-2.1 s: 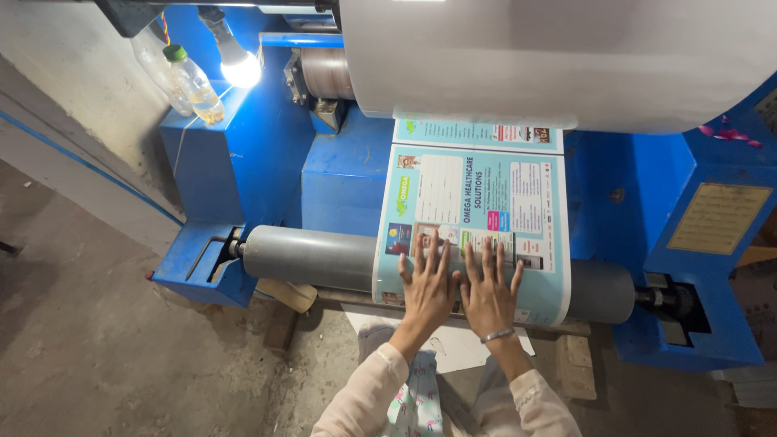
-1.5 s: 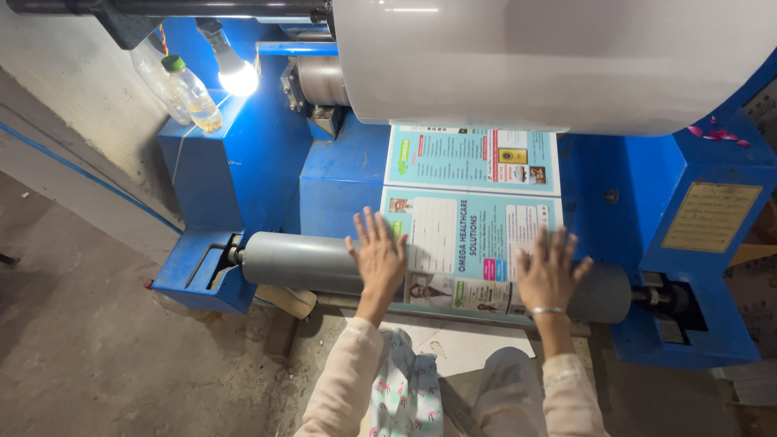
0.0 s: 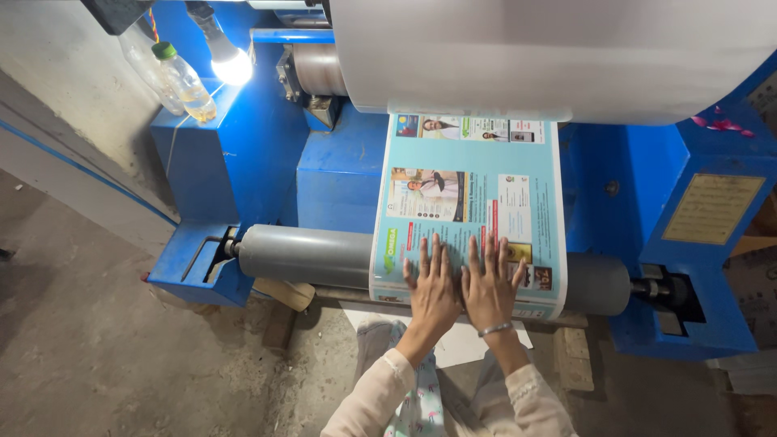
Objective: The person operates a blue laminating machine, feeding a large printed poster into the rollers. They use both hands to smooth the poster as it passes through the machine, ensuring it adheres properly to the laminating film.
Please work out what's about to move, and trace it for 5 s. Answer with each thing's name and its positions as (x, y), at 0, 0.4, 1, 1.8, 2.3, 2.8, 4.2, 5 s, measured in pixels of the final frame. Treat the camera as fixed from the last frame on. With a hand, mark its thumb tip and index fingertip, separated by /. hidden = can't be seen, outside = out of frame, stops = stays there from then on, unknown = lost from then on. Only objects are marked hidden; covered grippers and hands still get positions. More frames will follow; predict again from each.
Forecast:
left hand: (459, 272)/(442, 243) (426, 239)/(407, 213) (459, 270)/(440, 242) (423, 262)/(399, 233) (456, 230)/(435, 202) (402, 245)/(377, 220) (460, 279)/(458, 250) (418, 270)/(402, 239)
right hand: (462, 268)/(471, 236) (503, 242)/(521, 217) (465, 268)/(478, 237) (491, 277)/(515, 247) (467, 236)/(484, 205) (508, 264)/(530, 237) (463, 280)/(464, 247) (504, 285)/(523, 254)

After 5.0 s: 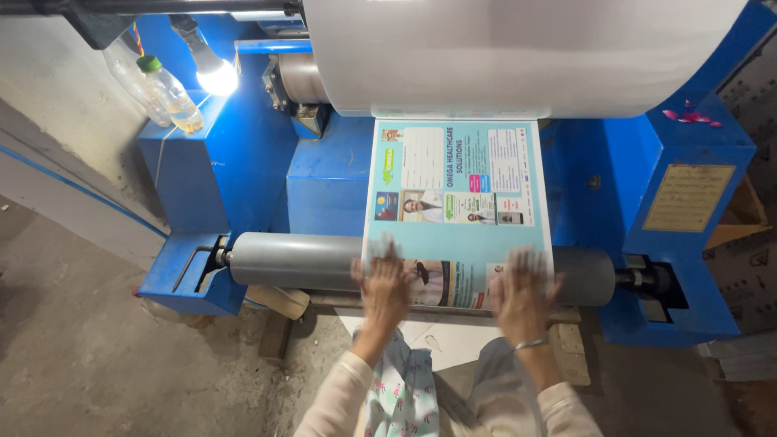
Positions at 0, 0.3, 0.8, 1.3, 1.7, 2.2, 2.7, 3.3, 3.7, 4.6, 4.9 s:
left hand: (411, 270)/(393, 240) (466, 288)/(450, 249) (426, 223)/(402, 198) (460, 310)/(446, 269) (466, 268)/(447, 229) (397, 245)/(363, 221) (457, 270)/(438, 234) (444, 302)/(422, 261) (459, 255)/(442, 219) (448, 262)/(436, 233) (444, 229)/(413, 201)
right hand: (495, 281)/(513, 250) (453, 278)/(458, 243) (480, 227)/(491, 200) (465, 290)/(470, 258) (454, 266)/(455, 229) (524, 246)/(553, 223) (448, 255)/(454, 224) (470, 288)/(480, 256) (448, 251)/(450, 217) (452, 260)/(459, 226) (457, 231)/(477, 196)

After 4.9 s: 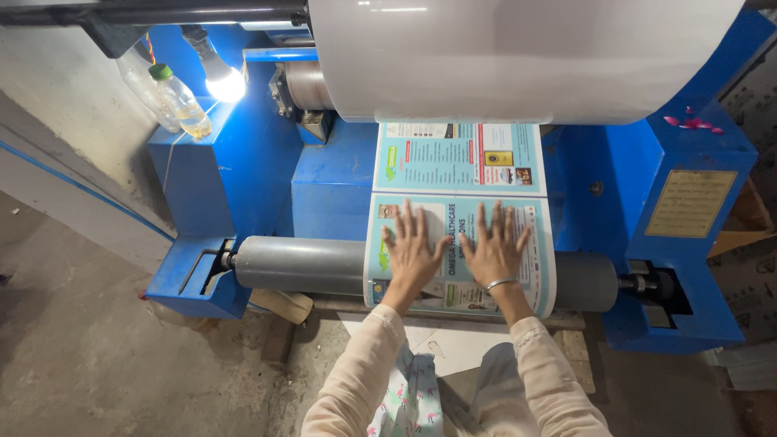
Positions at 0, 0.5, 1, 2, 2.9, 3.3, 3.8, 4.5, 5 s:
left hand: (449, 235)/(417, 207) (425, 277)/(391, 247) (431, 236)/(399, 214) (446, 241)/(399, 217) (454, 256)/(430, 229) (395, 243)/(362, 226) (487, 298)/(465, 257) (405, 269)/(381, 243) (435, 287)/(412, 254)
right hand: (461, 237)/(482, 202) (489, 283)/(508, 252) (467, 244)/(486, 213) (462, 245)/(498, 212) (459, 261)/(465, 231) (505, 243)/(536, 220) (432, 293)/(441, 259) (488, 286)/(514, 253) (441, 278)/(462, 245)

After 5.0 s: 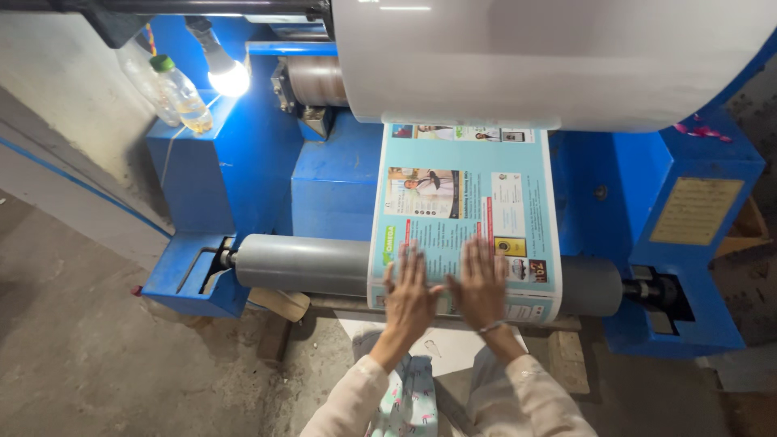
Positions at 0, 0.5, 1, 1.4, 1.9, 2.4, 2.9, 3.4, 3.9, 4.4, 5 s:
left hand: (441, 284)/(419, 253) (446, 269)/(420, 236) (405, 281)/(379, 252) (506, 305)/(488, 263) (387, 259)/(357, 238) (498, 292)/(477, 253) (442, 269)/(422, 239) (456, 263)/(433, 235) (449, 255)/(428, 227) (426, 257)/(399, 233) (468, 258)/(446, 226)
right hand: (447, 276)/(467, 245) (514, 281)/(536, 255) (417, 280)/(429, 245) (546, 286)/(576, 259) (414, 286)/(429, 248) (506, 278)/(536, 248) (440, 270)/(456, 240) (452, 267)/(474, 234) (461, 265)/(482, 234) (466, 264)/(480, 233) (509, 287)/(530, 258)

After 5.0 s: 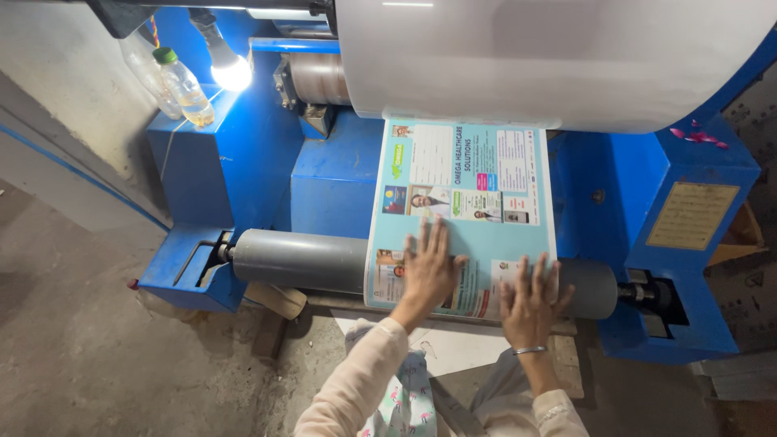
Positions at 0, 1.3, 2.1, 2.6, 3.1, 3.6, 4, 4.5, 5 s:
left hand: (463, 256)/(442, 223) (408, 256)/(379, 229) (447, 314)/(460, 254) (460, 344)/(451, 296) (459, 268)/(424, 227) (451, 305)/(421, 261) (461, 299)/(435, 260) (459, 254)/(454, 225) (404, 228)/(379, 202)
right hand: (502, 285)/(523, 257) (502, 264)/(526, 233) (469, 330)/(488, 287) (458, 314)/(476, 260) (461, 350)/(473, 305) (463, 256)/(487, 222) (457, 279)/(476, 248) (457, 270)/(464, 238) (497, 250)/(514, 221)

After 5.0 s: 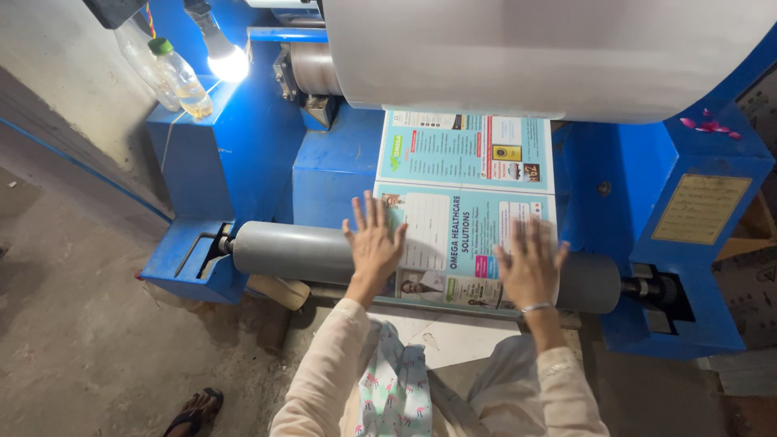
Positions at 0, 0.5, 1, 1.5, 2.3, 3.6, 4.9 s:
left hand: (403, 225)/(379, 198) (456, 252)/(451, 220) (416, 245)/(398, 213) (383, 227)/(356, 203) (446, 308)/(442, 241) (456, 265)/(423, 225) (456, 274)/(423, 235)
right hand: (498, 248)/(516, 218) (465, 259)/(472, 228) (495, 261)/(515, 231) (534, 249)/(561, 224) (458, 335)/(460, 298) (458, 345)/(464, 305) (446, 340)/(468, 305)

